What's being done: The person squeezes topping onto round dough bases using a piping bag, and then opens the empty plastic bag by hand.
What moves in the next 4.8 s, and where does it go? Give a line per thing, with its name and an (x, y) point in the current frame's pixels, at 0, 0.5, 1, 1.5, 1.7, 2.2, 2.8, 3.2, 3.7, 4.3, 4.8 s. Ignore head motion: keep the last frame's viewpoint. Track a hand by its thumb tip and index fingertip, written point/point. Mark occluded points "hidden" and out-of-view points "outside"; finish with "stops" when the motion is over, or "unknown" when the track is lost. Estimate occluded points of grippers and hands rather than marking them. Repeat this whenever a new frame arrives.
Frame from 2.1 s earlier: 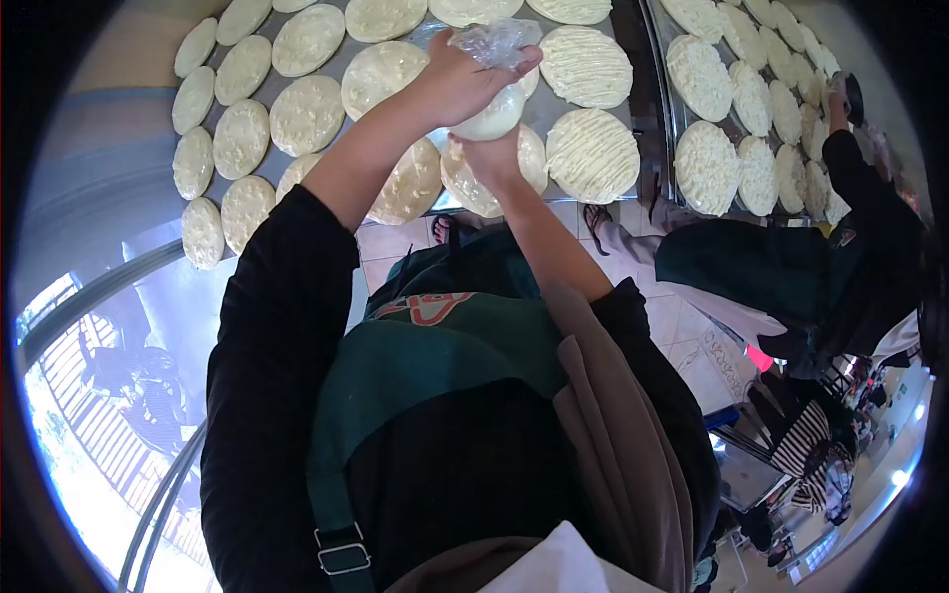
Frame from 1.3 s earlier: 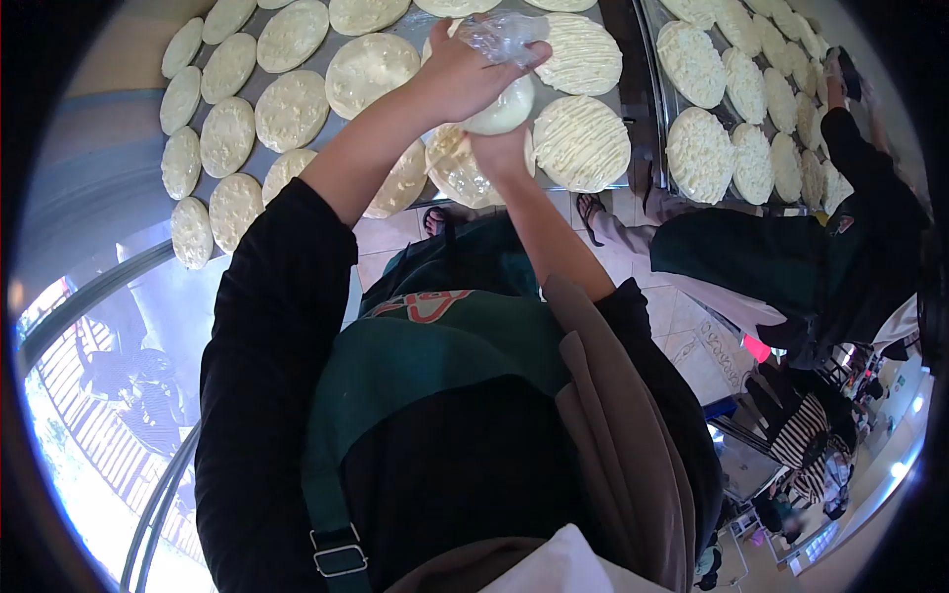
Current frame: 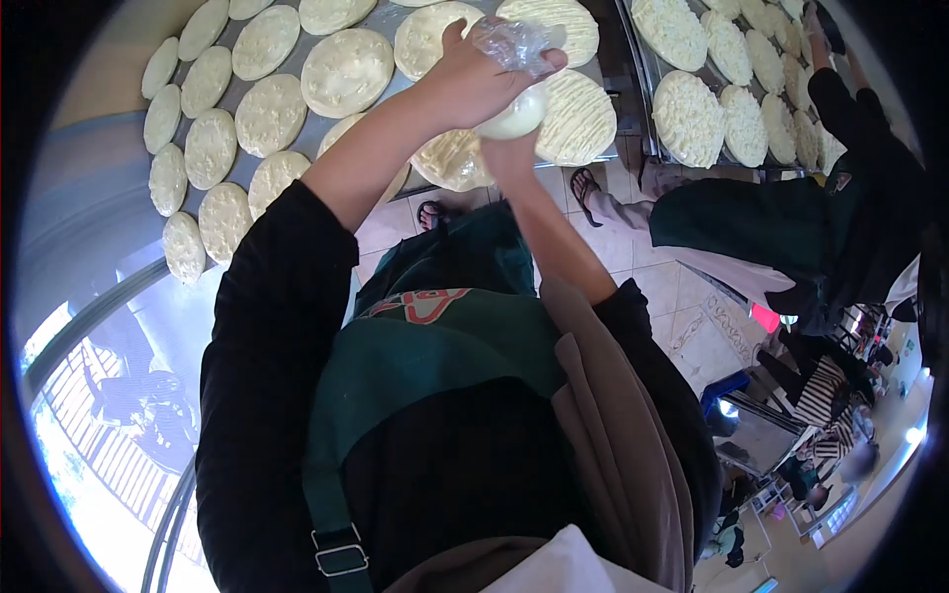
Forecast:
clear piping bag of cream topping: (516, 104) (525, 116) (532, 136) (546, 141) (576, 125) (557, 125) outside outside outside outside outside
left hand: (549, 65)/(548, 57) (570, 85)/(559, 58) (591, 104)/(561, 87) (606, 109)/(571, 96) (627, 99)/(590, 88) (625, 80)/(604, 87) outside outside outside outside outside
right hand: (468, 112)/(507, 78) (481, 119)/(515, 87) (483, 132)/(520, 101) (503, 138)/(534, 111) (533, 127)/(568, 115) (501, 141)/(532, 100) outside outside outside outside outside

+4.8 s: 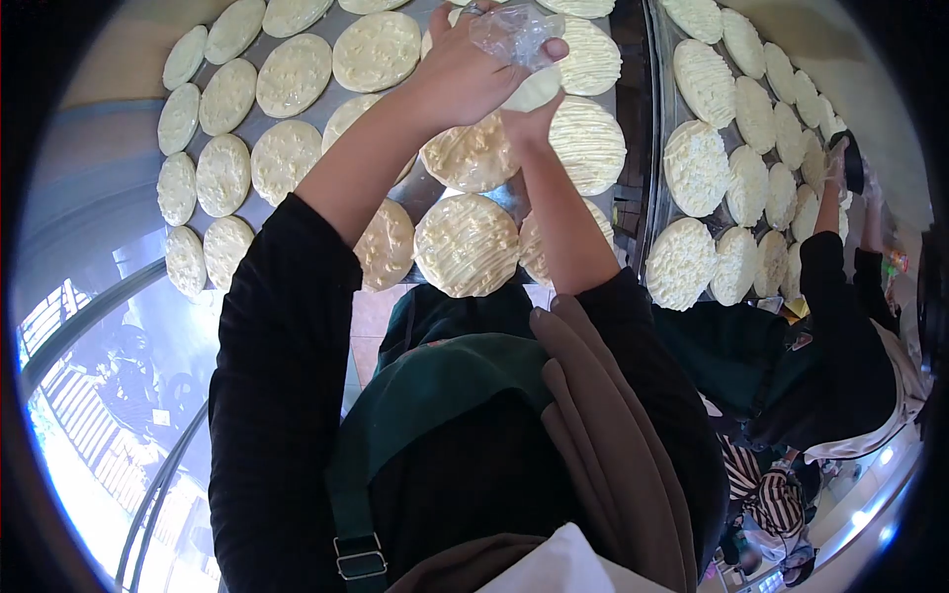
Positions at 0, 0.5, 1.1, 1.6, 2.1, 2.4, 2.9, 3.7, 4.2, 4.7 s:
clear piping bag of cream topping: (532, 82) (544, 88) (518, 132) (539, 136) (559, 127) (550, 147) (565, 71) outside outside outside
left hand: (557, 51)/(531, 32) (571, 56)/(547, 40) (551, 92)/(560, 76) (581, 104)/(564, 86) (587, 93)/(585, 81) (603, 116)/(572, 96) outside/(601, 27) outside outside outside
right hand: (504, 72)/(519, 46) (497, 90)/(526, 57) (472, 130)/(505, 96) (493, 127)/(518, 103) (512, 126)/(540, 97) (503, 147)/(535, 115) (518, 97)/(548, 45) outside outside outside

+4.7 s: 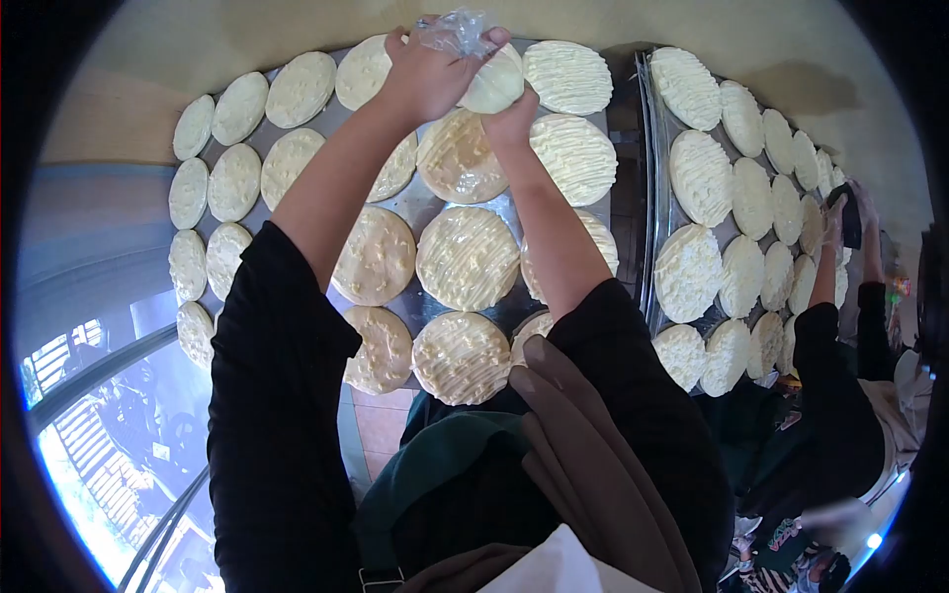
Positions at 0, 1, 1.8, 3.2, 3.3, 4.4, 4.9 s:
clear piping bag of cream topping: (491, 79) (500, 122) (520, 124) (485, 122) (473, 127) (479, 7) (492, 12)
left hand: (501, 42)/(486, 37) (543, 64)/(524, 63) (562, 78)/(546, 69) (534, 42)/(536, 73) (527, 53)/(530, 74) outside outside
right hand: (469, 88)/(481, 68) (469, 128)/(479, 110) (487, 132)/(502, 111) (443, 169)/(473, 82) (426, 167)/(459, 81) outside (498, 7)/outside

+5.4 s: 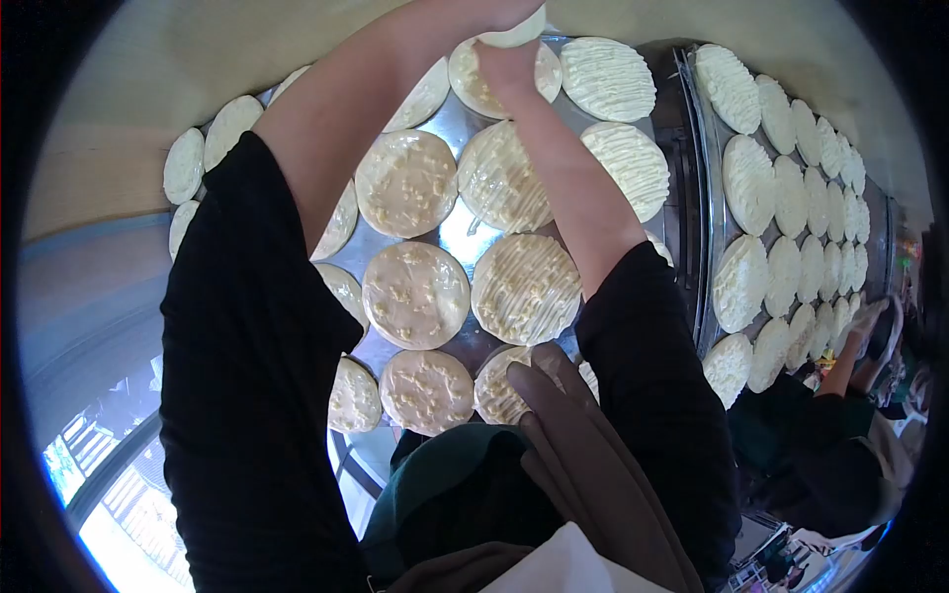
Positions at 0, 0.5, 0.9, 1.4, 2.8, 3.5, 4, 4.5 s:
clear piping bag of cream topping: (516, 25) (524, 31) (529, 40) (557, 38) hidden (354, 27) (371, 29) (401, 18)
right hand: (485, 22)/(504, 0) (485, 37)/(514, 12) (497, 44)/(524, 24) (527, 41)/(542, 25) unknown

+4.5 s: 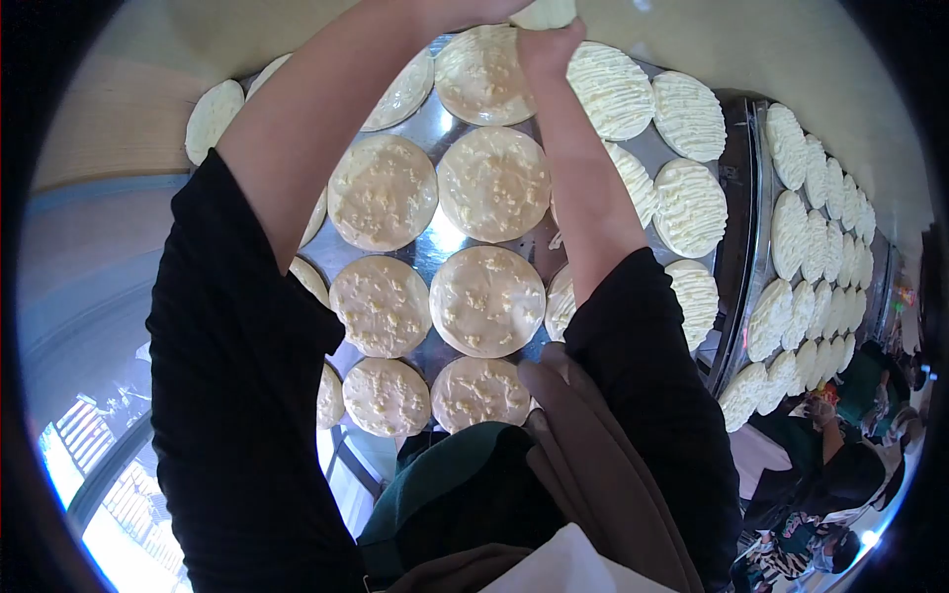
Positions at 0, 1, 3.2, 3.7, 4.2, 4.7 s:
clear piping bag of cream topping: (544, 13) (542, 48) (579, 65) (511, 127) (523, 115) (561, 114)
left hand: outside outside outside/(669, 24) (689, 66)/(654, 59) (633, 63)/(593, 70) (652, 76)/(603, 77)
right hand: (535, 8)/outside (530, 44)/(539, 25) (514, 82)/(559, 4) (446, 129)/(465, 87) (467, 99)/(498, 74) (507, 101)/(537, 78)

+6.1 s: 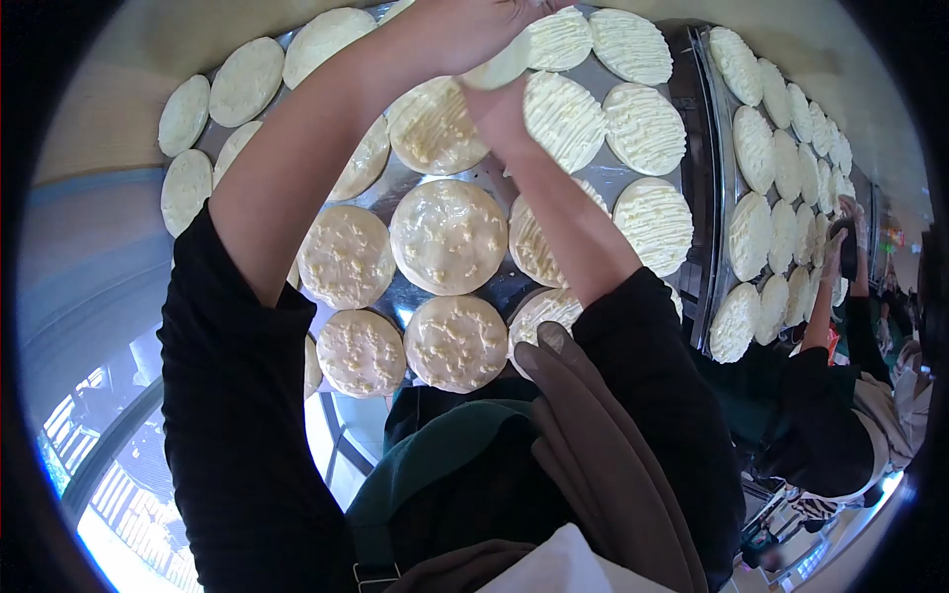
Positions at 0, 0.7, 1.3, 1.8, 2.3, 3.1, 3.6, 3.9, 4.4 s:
clear piping bag of cream topping: (500, 61) (504, 82) (507, 73) (492, 103) (531, 87) (460, 178) (453, 189) (479, 178) (495, 194)
left hand: outside (599, 10)/(568, 16) outside/(586, 7) (633, 8)/(598, 21) (633, 20)/(595, 29) (616, 97)/(559, 99) (535, 141)/(491, 140) (537, 153)/(486, 158) (568, 184)/(514, 174)
right hand: (447, 74)/(477, 41) (454, 97)/(476, 61) (453, 90)/(464, 54) (430, 128)/(441, 101) (477, 93)/(492, 73) (402, 172)/(415, 161) (406, 184)/(443, 148) (441, 164)/(477, 127) (448, 178)/(487, 141)

